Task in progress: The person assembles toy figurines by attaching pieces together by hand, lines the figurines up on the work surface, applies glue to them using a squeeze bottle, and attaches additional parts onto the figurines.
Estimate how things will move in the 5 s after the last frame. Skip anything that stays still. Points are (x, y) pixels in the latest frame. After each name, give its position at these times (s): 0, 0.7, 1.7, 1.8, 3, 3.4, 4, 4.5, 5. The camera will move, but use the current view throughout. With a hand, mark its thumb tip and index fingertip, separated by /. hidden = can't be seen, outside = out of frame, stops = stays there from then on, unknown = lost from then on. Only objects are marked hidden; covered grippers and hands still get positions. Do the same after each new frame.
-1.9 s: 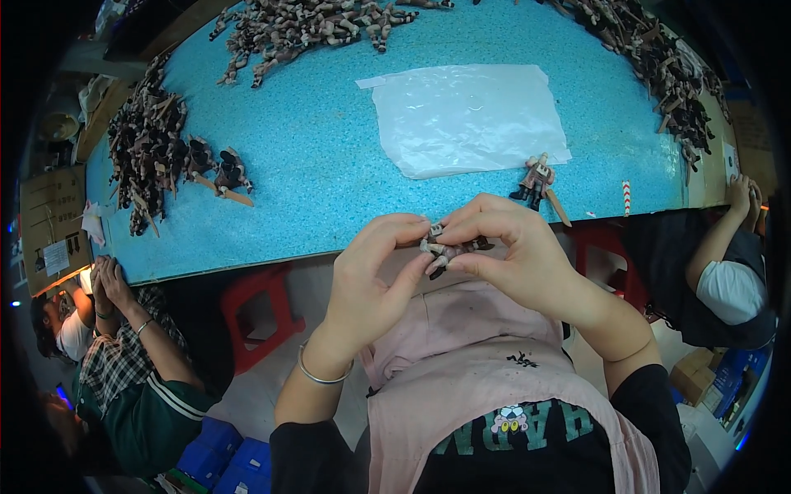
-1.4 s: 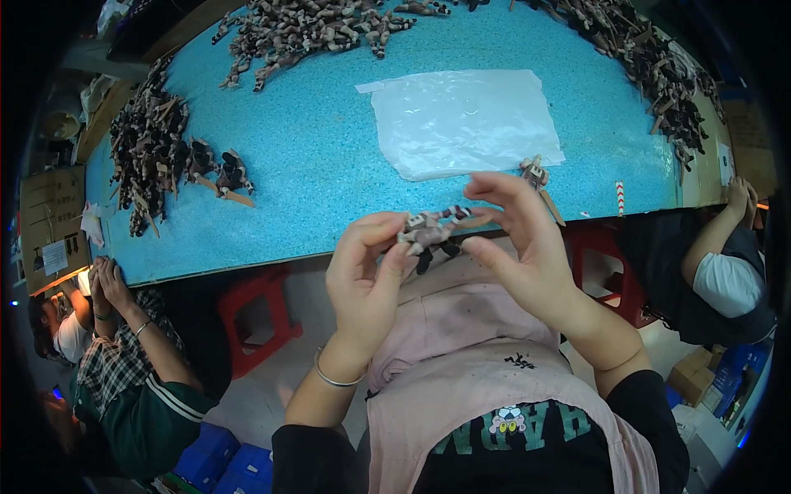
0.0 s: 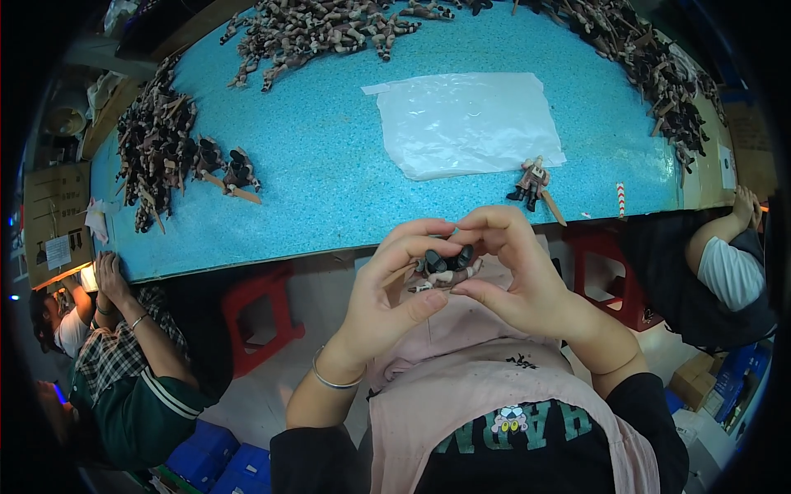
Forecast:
brown toy figurine with sword: (442, 267) (406, 246) (223, 186) (185, 162) hidden hidden hidden hidden hidden
grey striped figurine part: (442, 280) (412, 257) hidden hidden hidden hidden hidden hidden hidden
brown toy figurine with sword: (533, 183) (533, 183) (533, 183) (533, 183) (515, 200) (471, 229) (476, 229) (482, 236) (483, 252)
grey striped figurine part: hidden hidden (536, 70) (549, 93) (534, 107) (484, 241) (481, 244) (483, 236) (465, 248)
left hand: (450, 300)/(450, 250) (429, 282)/(417, 242) (247, 182)/(228, 169) (207, 155)/(190, 147) (493, 234)/(507, 181) (463, 262)/(461, 200) (466, 264)/(465, 212) (458, 244)/(462, 227) (444, 255)/(441, 244)
right hand: (456, 288)/(458, 226) (467, 123)/(455, 103) (529, 75)/(518, 57) (543, 93)/(533, 72) (531, 111)/(518, 109) (498, 246)/(480, 224) (487, 260)/(476, 238) (486, 261)/(476, 234) (495, 234)/(493, 262)

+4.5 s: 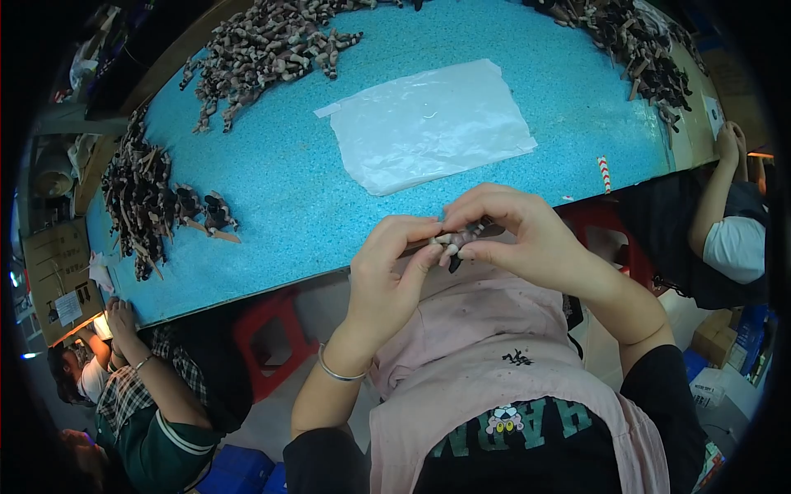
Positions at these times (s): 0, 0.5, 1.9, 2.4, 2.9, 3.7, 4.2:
brown toy figurine with sword: (454, 245) (453, 265) (442, 282) (403, 257) (179, 236) hidden hidden
grey striped figurine part: (461, 238) (441, 256) (441, 293) (411, 270) (198, 241) hidden hidden
left hand: (437, 250)/(439, 233) (422, 266)/(418, 255) (464, 310)/(448, 260) (430, 276)/(407, 239) (206, 240)/(180, 228) (118, 183)/(103, 174) (362, 197)/(381, 178)
right hand: (467, 264)/(452, 239) (468, 239)/(472, 266) (460, 285)/(437, 253) (442, 261)/(422, 214) (428, 217)/(413, 218) (407, 231)/(392, 223) (627, 97)/(635, 81)

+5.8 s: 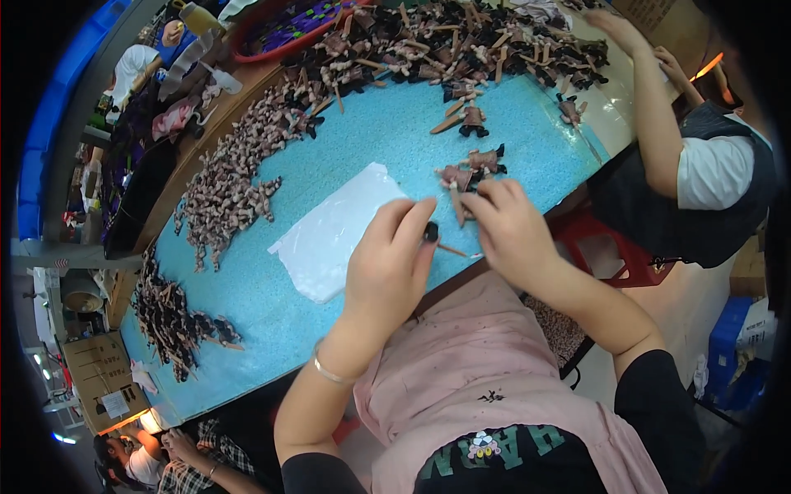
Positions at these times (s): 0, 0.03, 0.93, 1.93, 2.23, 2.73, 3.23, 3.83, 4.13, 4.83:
brown toy figurine with sword: (429, 233) (421, 247) (358, 296) (358, 310) hidden hidden hidden hidden hidden (337, 310)
brown toy figurine with sword: (480, 193) (476, 197) (381, 284) (376, 286) (377, 289) (377, 287) (375, 287) hidden hidden hidden
brown toy figurine with sword: (460, 177) (460, 177) (460, 177) (460, 177) (453, 181) (399, 269) (402, 265) (405, 265) (403, 266) hidden
brown toy figurine with sword: (486, 162) (486, 162) (486, 162) (486, 162) (486, 162) (486, 162) (480, 162) (425, 247) (422, 253) (432, 251)
brown toy figurine with sword: (472, 120) (472, 120) (472, 120) (472, 120) (472, 120) (472, 120) (472, 120) (472, 120) (472, 120) (453, 227)
left hand: (424, 242)/(434, 205) (417, 255)/(422, 222) (364, 325)/(358, 320) (376, 324)/(344, 285) (387, 316)/(360, 275) (387, 311)/(363, 274) (398, 309)/(367, 268) (411, 291)/(395, 253) (416, 293)/(395, 251) (433, 279)/(425, 237)
right hand: (483, 224)/(469, 201) (486, 220)/(471, 199) (392, 276)/(390, 272) (402, 278)/(395, 270) (466, 207)/(433, 188) (420, 292)/(407, 266) (496, 177)/(476, 157) (439, 238)/(422, 228) (462, 169)/(450, 147) (480, 247)/(463, 218)

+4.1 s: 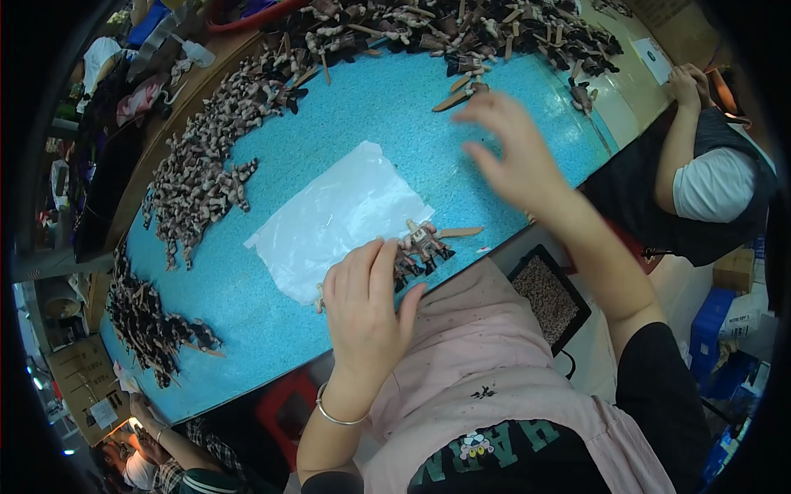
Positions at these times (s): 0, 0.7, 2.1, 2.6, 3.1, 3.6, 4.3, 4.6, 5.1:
brown toy figurine with sword: (403, 261) hidden (338, 291) stops
brown toy figurine with sword: (424, 245) (436, 243) (362, 279) stops
brown toy figurine with sword: (478, 93) (462, 217) (398, 265) stops
white glue squeeze bottle: (198, 53) (198, 53) (198, 53) (212, 34) (219, 78) (373, 275) (353, 308) stops
left hand: (415, 290)/(394, 244) (434, 273)/(427, 227) (366, 323)/(326, 275) (278, 342)/(266, 329) (249, 323)/(230, 314) (241, 336)/(240, 326) (244, 346)/(243, 336) stops
right hand: (469, 149)/(458, 124) (489, 239)/(474, 207) (400, 294)/(360, 243) (211, 51)/(218, 12) (220, 70)/(226, 58) (368, 267)/(380, 240) (341, 316)/(340, 299) (339, 318)/(336, 301) (336, 321)/(335, 303)

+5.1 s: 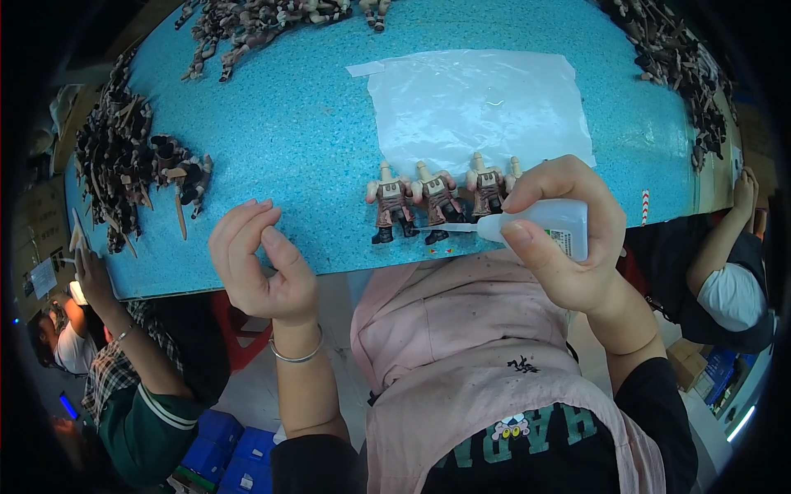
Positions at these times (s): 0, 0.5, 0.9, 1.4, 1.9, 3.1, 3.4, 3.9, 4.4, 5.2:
white glue squeeze bottle: (546, 230) (599, 230) (618, 229) (606, 229) (642, 235) (639, 238) (649, 241) (667, 245) (661, 246) (682, 246)
left hand: (266, 224)/(271, 210) (260, 227)/(267, 213) (261, 225)/(268, 212) (257, 227)/(265, 212) (255, 227)/(262, 213) (250, 226)/(258, 211) (250, 225)/(257, 211) (247, 224)/(253, 210) stops
right hand: (497, 233)/(511, 209) (548, 228)/(563, 207) (570, 225)/(583, 208) (554, 230)/(566, 212) (587, 231)/(601, 213) (584, 237)/(595, 221) (590, 243)/(603, 224) (618, 241)/(628, 228) (608, 243)/(620, 230) (645, 238)/(652, 230)

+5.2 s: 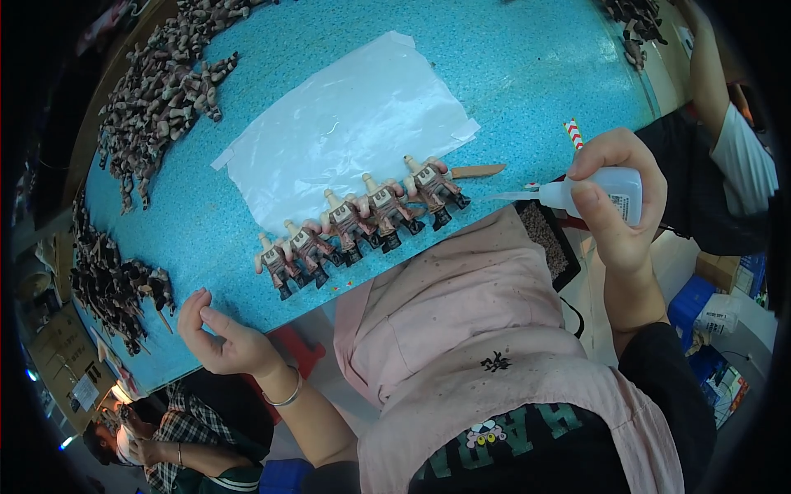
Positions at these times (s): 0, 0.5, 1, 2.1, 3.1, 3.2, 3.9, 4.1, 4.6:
brown toy figurine with sword: (276, 262) (276, 262) (276, 262) (276, 262) (276, 262) (276, 262) (280, 266) (249, 283) (338, 318)
white glue squeeze bottle: (602, 196) (600, 198) (614, 58) hidden hidden hidden hidden hidden hidden
grey striped figurine part: hidden hidden hidden (234, 80) (363, 67) (363, 73) (392, 82) (434, 149) (361, 325)
left hand: (200, 312)/(200, 299) (200, 310)/(201, 297) (219, 307)/(218, 299) (245, 303)/(236, 299) (227, 301)/(223, 295) (226, 301)/(222, 295) (305, 289)/(262, 244) (275, 303)/(236, 270) (358, 336)/(322, 297)
right hand: (568, 190)/(577, 175) (559, 195)/(569, 178) (597, 39)/(575, 38) (228, 85)/(238, 62) (365, 77)/(352, 59) (366, 80)/(354, 63) (389, 100)/(376, 90) (432, 134)/(390, 139) (384, 329)/(364, 310)

